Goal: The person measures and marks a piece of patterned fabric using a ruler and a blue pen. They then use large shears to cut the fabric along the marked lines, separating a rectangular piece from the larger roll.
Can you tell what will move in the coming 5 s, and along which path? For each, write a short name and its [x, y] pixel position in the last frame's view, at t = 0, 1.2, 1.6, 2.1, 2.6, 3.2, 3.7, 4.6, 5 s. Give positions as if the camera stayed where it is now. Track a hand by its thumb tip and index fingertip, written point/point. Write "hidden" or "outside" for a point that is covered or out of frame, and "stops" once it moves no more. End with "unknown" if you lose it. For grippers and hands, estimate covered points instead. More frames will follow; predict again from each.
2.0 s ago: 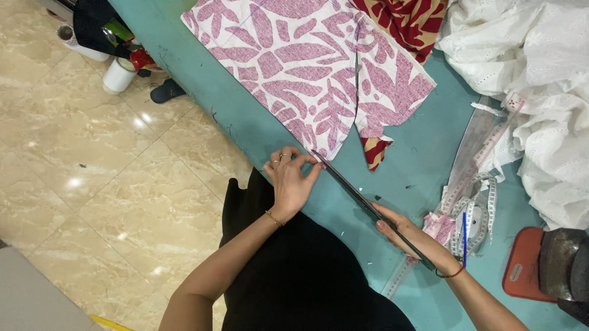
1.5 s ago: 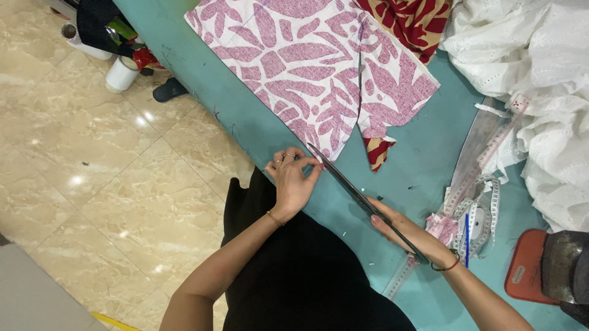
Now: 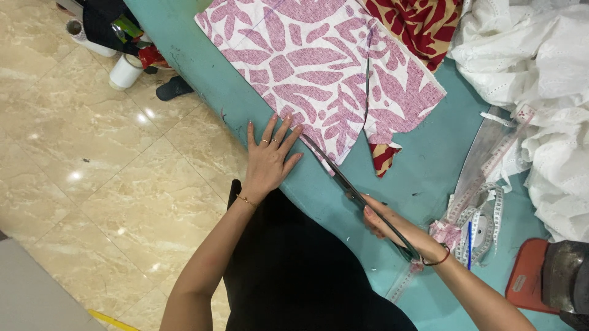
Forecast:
large black tailor's shears: [359, 198] [352, 181] [346, 176] [342, 172] [338, 166] [330, 159] [326, 154] [314, 144] [304, 133]
left hand: [303, 156]/[301, 127] [300, 155]/[285, 121] [300, 154]/[283, 122] [286, 132]/[277, 109] [272, 116]/[266, 90] [270, 116]/[264, 90] [262, 108]/[254, 82] [244, 89]/[238, 63] [243, 88]/[237, 61]
right hand: [366, 210]/[351, 196] [356, 194]/[342, 187] [349, 187]/[338, 182] [343, 182]/[332, 178] [340, 175]/[328, 172] [331, 167]/[322, 168] [327, 162]/[318, 163] [316, 151]/[306, 156] [305, 136]/[295, 145]

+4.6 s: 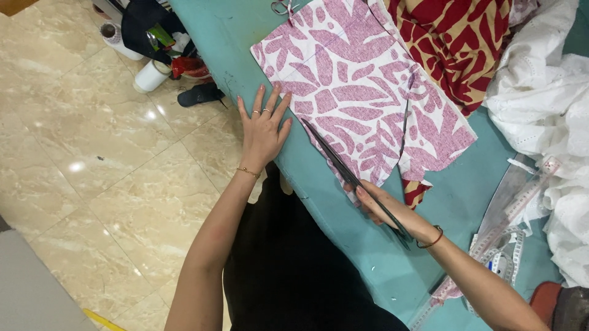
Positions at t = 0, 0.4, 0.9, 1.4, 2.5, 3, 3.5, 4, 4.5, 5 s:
large black tailor's shears: [355, 182] [346, 169] [347, 171] [352, 175] [347, 171] [345, 167] [338, 157] [325, 141] [319, 132] [314, 125]
left hand: [290, 119]/[290, 95] [290, 118]/[289, 94] [289, 117]/[288, 92] [287, 103]/[277, 77] [283, 96]/[275, 70] [281, 94]/[274, 70] [274, 90]/[270, 69] [264, 83]/[259, 59] [262, 81]/[254, 55] [263, 81]/[253, 55]
right hand: [359, 190]/[343, 190] [349, 175]/[333, 178] [350, 180]/[335, 183] [355, 185]/[341, 189] [353, 176]/[338, 188] [350, 171]/[337, 185] [344, 158]/[332, 180] [327, 143]/[320, 162] [318, 134]/[313, 155] [316, 124]/[313, 151]

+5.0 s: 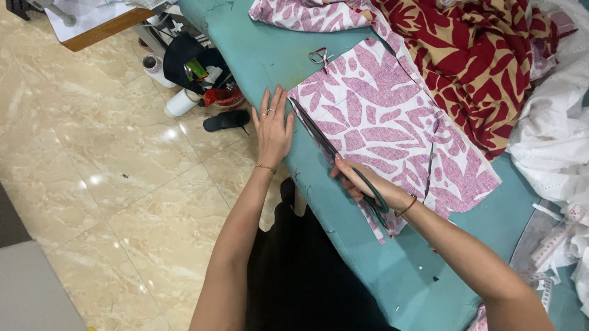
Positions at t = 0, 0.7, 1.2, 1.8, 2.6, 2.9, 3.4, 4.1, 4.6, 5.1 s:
large black tailor's shears: [336, 156] [331, 152] [344, 186] [436, 189] [452, 206] [436, 209] [436, 209] [424, 193] [410, 208] [303, 258]
left hand: [292, 114]/[285, 91] [293, 114]/[284, 94] [299, 116]/[290, 99] [324, 148]/[314, 129] [370, 231]/[380, 216] [365, 209]/[374, 204] [354, 208]/[368, 205] [339, 200]/[355, 211] [340, 198]/[356, 208] [338, 197]/[356, 205]
right hand: [342, 157]/[336, 181] [335, 150]/[329, 175] [346, 191]/[339, 193] [427, 213]/[463, 200] [438, 235]/[475, 227] [376, 238]/[385, 233] [350, 222]/[358, 224] [410, 230]/[442, 229] [389, 234]/[429, 236] [293, 274]/[298, 256]

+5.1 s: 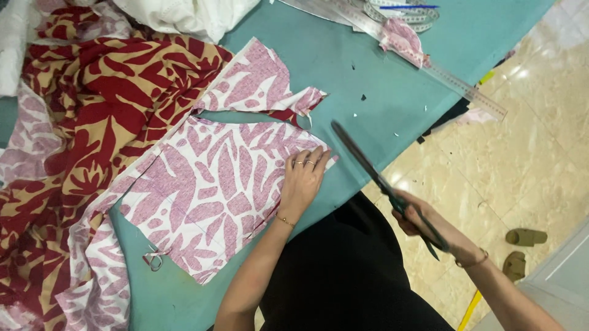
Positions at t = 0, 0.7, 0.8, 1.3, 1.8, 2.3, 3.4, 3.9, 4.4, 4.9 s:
large black tailor's shears: [387, 188] [384, 203] [384, 203] [386, 204] [390, 159] [376, 61] [389, 37] [385, 34] [399, 90] [356, 105]
red and pink leaf-print fabric with narrow tail: [256, 83] [256, 83] [256, 83] [256, 83] [256, 83] [256, 83] [306, 154] [327, 129] [309, 167] [311, 203]
thin leaf-print fabric strip: [349, 161] [349, 161] [349, 161] [349, 161] [349, 161] [349, 161] [349, 161] [349, 161] [296, 221] [279, 249]
left hand: [322, 169]/[326, 151] [322, 170]/[325, 153] [321, 170]/[325, 153] [324, 171]/[327, 153] [324, 170]/[329, 151] [340, 166]/[334, 160] [294, 147]/[300, 141] [344, 133]/[325, 133] [308, 183]/[294, 168] [316, 205]/[284, 196]
right hand: [410, 210]/[387, 197] [394, 224]/[385, 205] [394, 222]/[385, 204] [390, 221]/[384, 208] [387, 182]/[394, 162] [375, 71]/[376, 47] [406, 81]/[400, 54] [421, 68]/[417, 39] [439, 51]/[399, 97] [376, 84]/[377, 117]

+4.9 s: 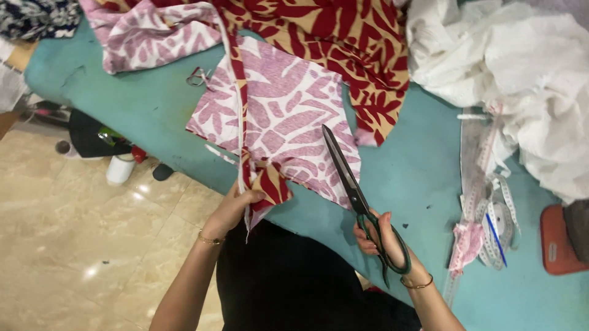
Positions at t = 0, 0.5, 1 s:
large black tailor's shears: [360, 204] [314, 191] [232, 142]
red and pink leaf-print fabric with narrow tail: [264, 186] [161, 189] [95, 207]
thin leaf-print fabric strip: [225, 157] [188, 185] [100, 205]
left hand: [261, 193]/[258, 163] [171, 206]/[170, 193] [101, 223]/[98, 207]
right hand: [388, 211]/[358, 224] [337, 194]/[308, 207] [245, 133]/[228, 145]

